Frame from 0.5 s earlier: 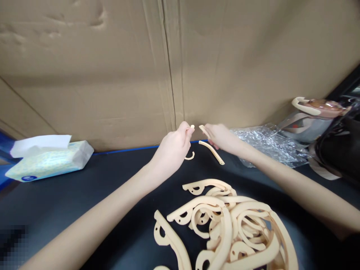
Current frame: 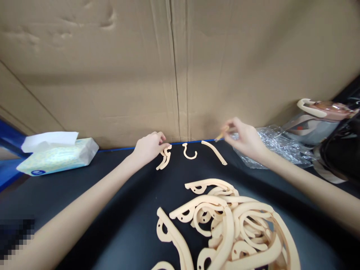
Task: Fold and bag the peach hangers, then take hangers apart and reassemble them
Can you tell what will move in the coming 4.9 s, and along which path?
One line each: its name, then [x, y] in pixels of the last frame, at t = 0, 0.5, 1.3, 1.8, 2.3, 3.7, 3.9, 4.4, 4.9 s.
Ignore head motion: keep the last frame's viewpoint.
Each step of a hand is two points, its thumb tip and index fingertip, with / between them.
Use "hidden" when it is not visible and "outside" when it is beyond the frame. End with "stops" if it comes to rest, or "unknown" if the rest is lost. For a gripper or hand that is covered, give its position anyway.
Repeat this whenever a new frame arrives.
peach hanger arm: [224, 133] [218, 144] [213, 147] [215, 148] stops
peach folding hanger: [179, 242] [179, 242] [176, 250] [177, 245] [176, 241] [242, 145] [238, 143] [182, 121] [178, 124]
peach hanger end piece: hidden hidden hidden hidden hidden [180, 145] [157, 154] hidden hidden
peach hanger arm: hidden hidden hidden hidden hidden [216, 128] [230, 119] [214, 106] [203, 122]
peach hanger hook: hidden hidden hidden hidden hidden [273, 117] [286, 120] [191, 131] [187, 132]
left hand: [170, 145]/[167, 146] [152, 231]/[168, 212] [155, 249]/[156, 232] [137, 247]/[146, 230] [144, 248]/[149, 239] [184, 128]/[176, 139] [164, 143]/[152, 148] [179, 127]/[184, 139] [180, 137]/[185, 136]
right hand: [226, 134]/[223, 129] [230, 154]/[221, 154] [215, 152]/[211, 143] [216, 146]/[217, 140] [232, 150]/[231, 140] [203, 114]/[202, 124] [218, 102]/[211, 106] [224, 107]/[234, 104] [208, 125]/[204, 120]

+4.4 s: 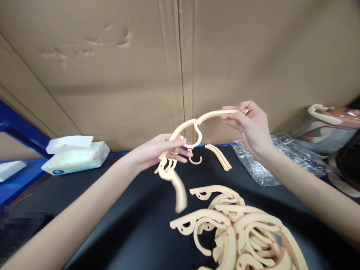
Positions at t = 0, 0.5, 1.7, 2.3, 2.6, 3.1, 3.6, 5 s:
peach folding hanger: [188, 127] [185, 131] [178, 149] [184, 146] [207, 142] [210, 137] [226, 149] [221, 141]
peach hanger arm: [220, 113] [209, 129] [223, 155] [222, 156] stops
peach hanger hook: [197, 138] [193, 138] hidden hidden [192, 148] [187, 156] [198, 161] [187, 159]
peach hanger end piece: hidden hidden hidden hidden hidden [231, 178] [262, 181] [226, 185]
left hand: [186, 134]/[190, 146] [186, 143]/[191, 142] [187, 144]/[189, 154] [193, 156]/[191, 148] [197, 163]/[204, 143] [196, 144]/[193, 154] [195, 154]/[194, 162] [167, 156]/[167, 151]
right hand: [230, 115]/[240, 113] [214, 132]/[210, 127] [218, 145]/[221, 144] [200, 146]/[205, 154] [204, 140]/[201, 143] [210, 137]/[202, 133] [214, 131]/[208, 139] [222, 128]/[224, 124]

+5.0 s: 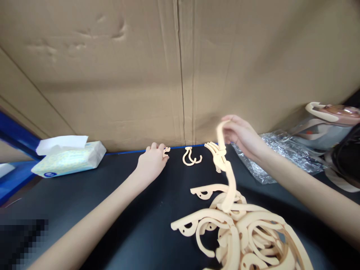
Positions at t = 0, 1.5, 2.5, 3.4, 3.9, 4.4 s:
peach folding hanger: [221, 139] [220, 132] [224, 154] hidden hidden [225, 154]
peach hanger end piece: [229, 184] [151, 147] [143, 164] stops
peach folding hanger: [219, 216] [219, 216] [219, 216] [230, 187] [256, 174] [238, 169]
peach hanger end piece: hidden hidden hidden [179, 186] [198, 165] [153, 159]
peach hanger arm: hidden hidden hidden [211, 161] [225, 157] [230, 147]
left hand: [166, 155]/[166, 151] [161, 147]/[158, 151] [207, 206]/[199, 197] [194, 150]/[187, 168] [195, 153]/[192, 166] [158, 149]/[152, 153]
right hand: [222, 126]/[225, 121] [218, 133]/[211, 131] [231, 158]/[224, 161] [206, 161]/[202, 157] [210, 142]/[208, 152] [222, 130]/[215, 126]

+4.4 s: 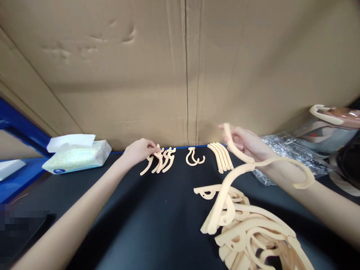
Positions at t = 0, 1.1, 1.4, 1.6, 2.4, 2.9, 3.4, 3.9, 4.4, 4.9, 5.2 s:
peach folding hanger: [242, 169] [187, 149] [195, 159] [193, 148] [202, 157] [214, 143] [218, 145] [236, 145] [237, 143] [209, 142] [210, 154]
peach hanger arm: [233, 148] [210, 146] [223, 138] [228, 143] [230, 150] [231, 157] stops
peach hanger hook: [292, 165] [194, 161] [192, 160] [191, 160] [187, 158] [191, 166] [206, 162] [201, 154] [197, 157] stops
peach hanger end piece: hidden hidden hidden hidden hidden hidden hidden [282, 172] [270, 183] [188, 162] [190, 169]
left hand: [162, 149]/[156, 152] [201, 165]/[204, 164] [203, 166]/[200, 166] [197, 151]/[194, 162] [191, 144]/[192, 152] [196, 145]/[188, 162] [202, 150]/[200, 161] [202, 148]/[201, 155] [201, 144]/[200, 152] [196, 144]/[198, 152] [198, 147]/[202, 160]
right hand: [226, 131]/[219, 126] [216, 151]/[212, 151] [226, 140]/[225, 147] [233, 144]/[232, 144] [207, 147]/[208, 157] [222, 142]/[210, 136] [220, 147]/[216, 149] [226, 135]/[221, 143] [231, 128]/[233, 120] [218, 143]/[216, 144] [215, 157]/[210, 158]

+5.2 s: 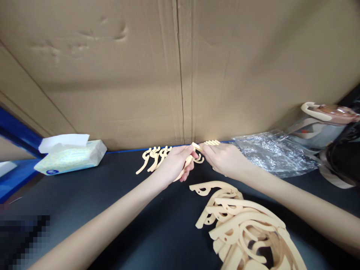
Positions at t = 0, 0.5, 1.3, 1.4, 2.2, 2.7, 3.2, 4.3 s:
peach hanger arm: [212, 154] [212, 154] [212, 154] [212, 154] [212, 154] [207, 155] stops
peach folding hanger: [205, 152] [223, 148] [232, 151] [233, 149] [227, 152] [223, 153] stops
peach hanger arm: [225, 154] [225, 154] [225, 154] [225, 154] [225, 154] [219, 153] stops
peach hanger hook: [190, 155] [189, 155] [189, 155] [189, 155] [189, 155] [187, 151] [181, 152] [180, 155]
peach hanger end piece: [184, 167] [179, 144] [154, 152] [154, 154] [150, 157] stops
peach folding hanger: [253, 220] [253, 220] [253, 220] [253, 220] [253, 220] [253, 220] [253, 220] [248, 236]
left hand: [193, 145]/[196, 158] [181, 140]/[181, 152] [160, 147]/[156, 148] [164, 147]/[160, 148] [204, 191]/[204, 186] [198, 174]/[198, 159] [195, 177]/[190, 161] [211, 243]/[218, 225]
right hand: [210, 154]/[205, 155] [214, 138]/[211, 147] [224, 143]/[226, 144] [225, 140]/[226, 140] [234, 155]/[226, 156] [231, 157]/[221, 157] [226, 157]/[221, 157] [233, 203]/[232, 198]

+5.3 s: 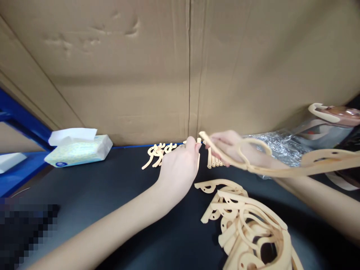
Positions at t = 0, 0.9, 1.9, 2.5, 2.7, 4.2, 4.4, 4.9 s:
peach folding hanger: [253, 167] [200, 143] [192, 155] [204, 172] [199, 159] [203, 153] [203, 151] [209, 143]
peach hanger end piece: [197, 154] hidden hidden [152, 152] stops
peach hanger arm: [222, 154] [223, 127] [216, 162] [218, 142] [228, 136] [226, 152] [225, 150] [227, 154]
left hand: [194, 143]/[191, 153] [178, 131]/[181, 150] [205, 153]/[210, 166] [210, 174]/[204, 177] [208, 165]/[206, 167] [213, 151]/[209, 150] [213, 150]/[210, 148] [202, 130]/[201, 142]
right hand: [210, 138]/[214, 151] [228, 125]/[234, 121] [210, 147]/[203, 141] [219, 141]/[216, 141] [229, 134]/[225, 134] [225, 143]/[221, 144] [225, 146]/[221, 143] [214, 137]/[205, 144]

